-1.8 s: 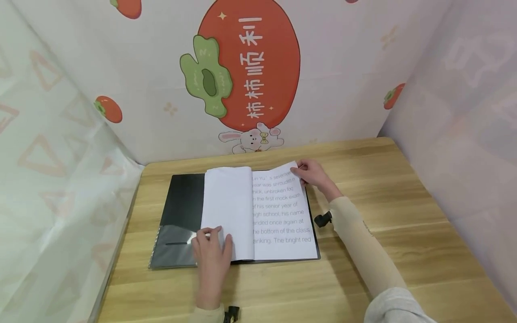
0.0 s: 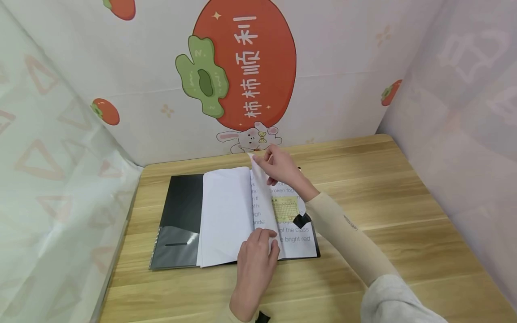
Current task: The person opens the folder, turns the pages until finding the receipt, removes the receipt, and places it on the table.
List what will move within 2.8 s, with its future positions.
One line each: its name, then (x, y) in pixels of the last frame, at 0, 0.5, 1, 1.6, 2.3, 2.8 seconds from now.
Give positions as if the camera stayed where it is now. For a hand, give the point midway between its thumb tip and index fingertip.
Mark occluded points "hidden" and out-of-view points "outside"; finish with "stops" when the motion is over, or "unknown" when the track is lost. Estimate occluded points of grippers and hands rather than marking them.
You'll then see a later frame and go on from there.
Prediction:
white printed page: (263, 205) (246, 208) (226, 214) stops
yellow paper receipt: (284, 209) (284, 209) (275, 211) (276, 209) (287, 197) (321, 192)
left hand: (274, 241) (242, 236) (208, 241) (208, 246) (214, 243) (219, 241)
right hand: (261, 160) (291, 188) (294, 204) (294, 203) (306, 185) (338, 180)

